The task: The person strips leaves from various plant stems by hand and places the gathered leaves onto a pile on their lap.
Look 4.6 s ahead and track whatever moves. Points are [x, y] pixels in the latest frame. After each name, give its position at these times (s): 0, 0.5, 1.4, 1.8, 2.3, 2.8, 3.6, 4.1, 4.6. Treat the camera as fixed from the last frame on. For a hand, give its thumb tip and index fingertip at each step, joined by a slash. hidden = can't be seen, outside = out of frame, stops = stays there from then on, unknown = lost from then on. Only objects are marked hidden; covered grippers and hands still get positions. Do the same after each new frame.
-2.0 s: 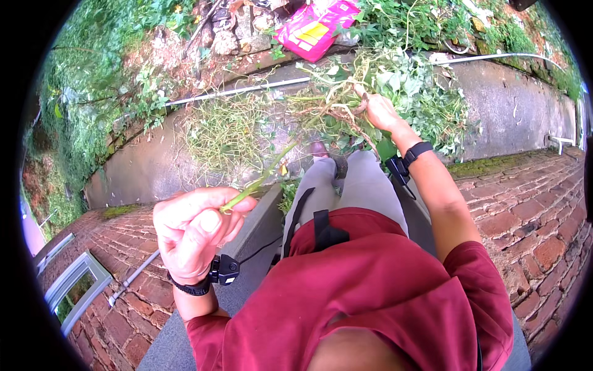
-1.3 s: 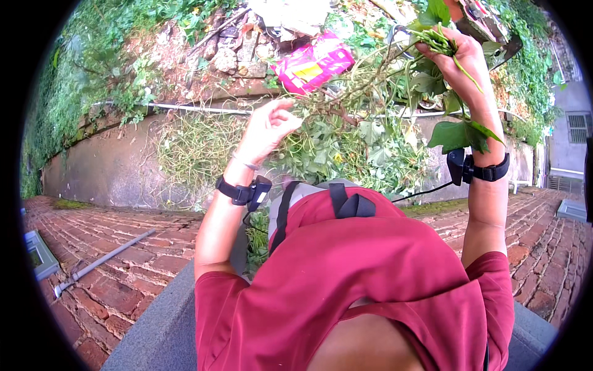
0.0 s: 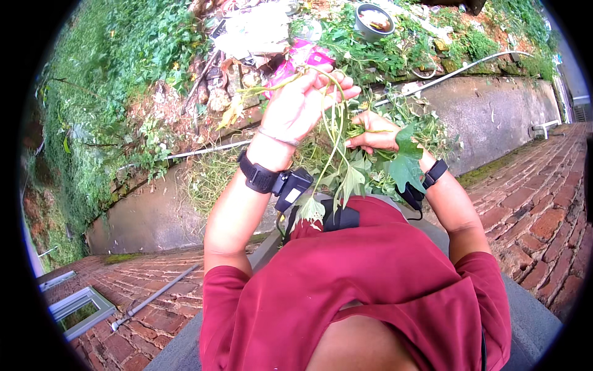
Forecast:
large bunch of green leaves: [382, 158] [472, 60] [381, 161] [340, 162] [336, 172] [395, 162] [356, 149] [347, 156] [351, 169]
long green vine stem: [324, 107] [337, 107] [320, 136] [309, 148] [316, 164] [314, 145] [319, 133] [331, 131] [317, 119]
left hand: [313, 69]/[329, 67] [304, 112]/[311, 123] [288, 139]/[290, 133] [304, 153]/[309, 152] [316, 169]/[321, 170] [298, 152]/[305, 154] [309, 142]/[313, 134] [323, 134]/[331, 130] [303, 112]/[308, 107]
right hand: [350, 143]/[350, 139] [441, 56]/[434, 31] [364, 151]/[367, 153] [324, 146]/[317, 142] [318, 149]/[317, 145] [396, 129]/[393, 135] [334, 135]/[336, 135] [339, 130]/[332, 128] [333, 157]/[325, 147]

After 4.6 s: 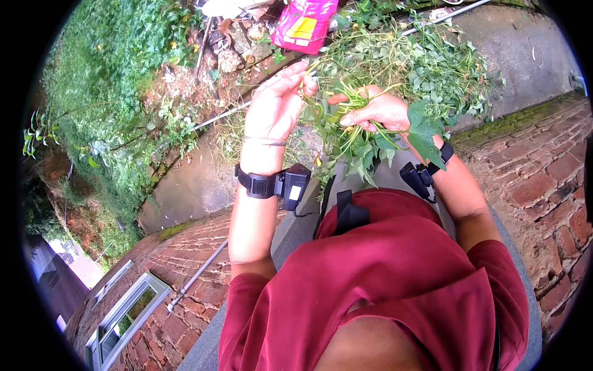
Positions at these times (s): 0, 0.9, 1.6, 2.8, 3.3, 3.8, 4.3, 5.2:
large bunch of green leaves: [369, 132] [370, 116] [365, 116] [389, 121] [414, 115] [346, 138] [349, 110] [361, 109]
long green vine stem: [315, 79] [318, 89] [311, 102] [299, 110] [285, 101] [309, 110] [311, 111] [308, 135]
left hand: [293, 76]/[302, 65] [318, 102]/[324, 99] [301, 100]/[309, 110] [272, 123]/[277, 120] [264, 112]/[272, 106] [298, 80]/[306, 70] [313, 118]/[319, 118] [304, 125]/[315, 129]
right hand: [344, 121]/[335, 106] [343, 94]/[338, 78] [343, 84]/[346, 78] [368, 110]/[374, 103] [393, 99]/[395, 100] [313, 129]/[315, 123] [314, 97]/[317, 94] [333, 83]/[340, 90]

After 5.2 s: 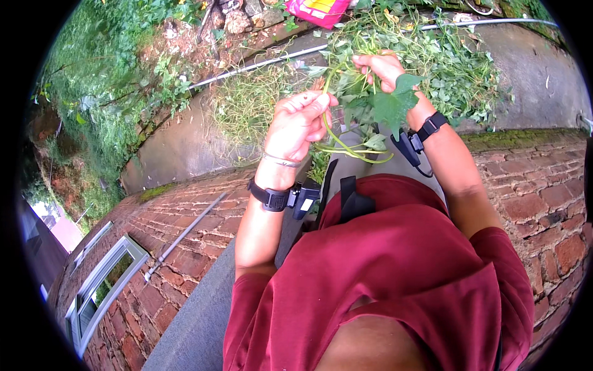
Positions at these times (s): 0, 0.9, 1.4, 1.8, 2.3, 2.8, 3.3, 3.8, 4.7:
large bunch of green leaves: [378, 91] [387, 117] [413, 106] [388, 154] [429, 117] [410, 124] [409, 105] [417, 119] [372, 140]
long green vine stem: [326, 107] [354, 112] [332, 115] [345, 109] [368, 108] [390, 121] [407, 133] [373, 99] [348, 117]
left hand: [324, 95]/[335, 102] [350, 97]/[353, 89] [324, 84]/[329, 75] [328, 87]/[337, 92] [360, 117]/[373, 112] [366, 149]/[378, 132] [334, 137]/[344, 128] [348, 91]/[346, 88] [347, 97]/[350, 97]
right hand: [355, 58]/[361, 67] [366, 114]/[362, 100] [392, 89]/[390, 87] [369, 147]/[367, 141] [418, 100]/[427, 99] [400, 111]/[403, 106] [401, 102]/[393, 71] [413, 140]/[405, 121] [352, 129]/[352, 121]

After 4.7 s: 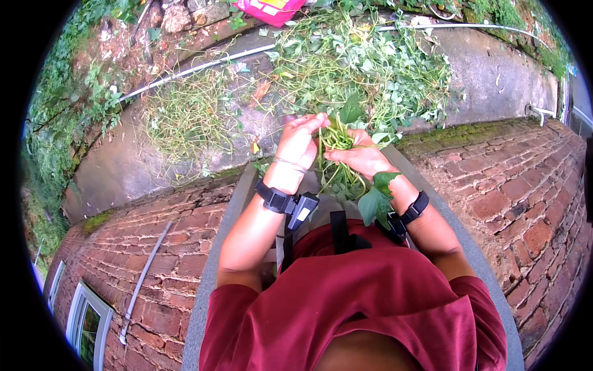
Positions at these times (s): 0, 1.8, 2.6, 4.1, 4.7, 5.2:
large bunch of green leaves: [350, 165] [443, 94] [301, 101] [285, 208] [269, 169] hidden
long green vine stem: [322, 139] [96, 198] hidden hidden hidden hidden
branching vine with brown root: hidden hidden hidden hidden [366, 103] [352, 119]
left hand: [320, 115]/[323, 115] [94, 208]/[105, 208] [338, 147]/[238, 101] [295, 208]/[293, 212] [274, 192]/[273, 189] [324, 113]/[322, 103]
right hand: [327, 154]/[324, 142] [473, 72]/[471, 80] [263, 92]/[267, 88] [372, 90]/[374, 90] [367, 101]/[367, 102] [349, 159]/[347, 157]

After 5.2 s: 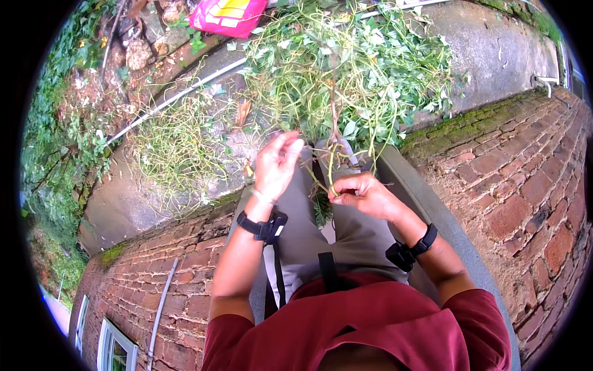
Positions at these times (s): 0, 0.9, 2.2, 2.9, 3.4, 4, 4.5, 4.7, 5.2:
branching vine with brown root: [334, 148] [328, 115] hidden [195, 292] [201, 233] hidden [132, 318] [104, 345] [130, 326]
left hand: [298, 145]/[295, 132] [291, 161]/[286, 137] unknown
right hand: [336, 200]/[332, 199] [411, 80]/[411, 75] [185, 239]/[171, 201] unknown

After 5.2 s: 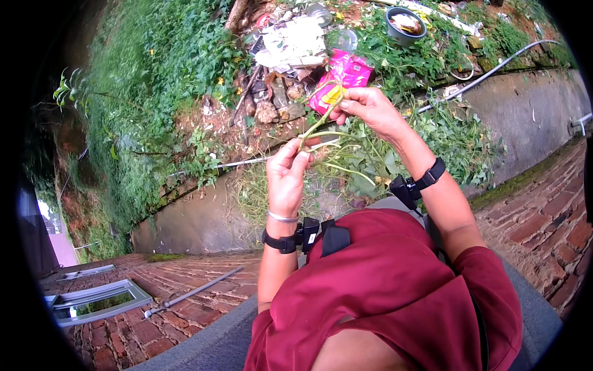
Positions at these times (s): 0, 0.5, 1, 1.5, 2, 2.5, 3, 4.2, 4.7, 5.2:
branching vine with brown root: [320, 125] [327, 149] [339, 124] [332, 126] [329, 123] [348, 110] [338, 103] [314, 105] [331, 116] [343, 108]
small bunch of green leaves: hidden hidden hidden [403, 79] [364, 155] [380, 86] [372, 131] [424, 66] [354, 116] [368, 134]
left hand: [310, 152]/[313, 139] [319, 139]/[323, 129] [330, 112]/[330, 107] [319, 105]/[319, 103] [316, 100]/[321, 96] [329, 131]/[332, 143] [315, 115]/[325, 128] [292, 113]/[295, 113] [313, 99]/[313, 98] [342, 122]/[338, 110]
right hand: [341, 105]/[333, 109] [390, 77]/[399, 77] [341, 112]/[334, 102] [357, 106]/[353, 100] [329, 130]/[331, 138] [378, 65]/[384, 65] [362, 95]/[364, 104] [387, 91]/[377, 81] [346, 95]/[345, 104] [342, 94]/[342, 95]

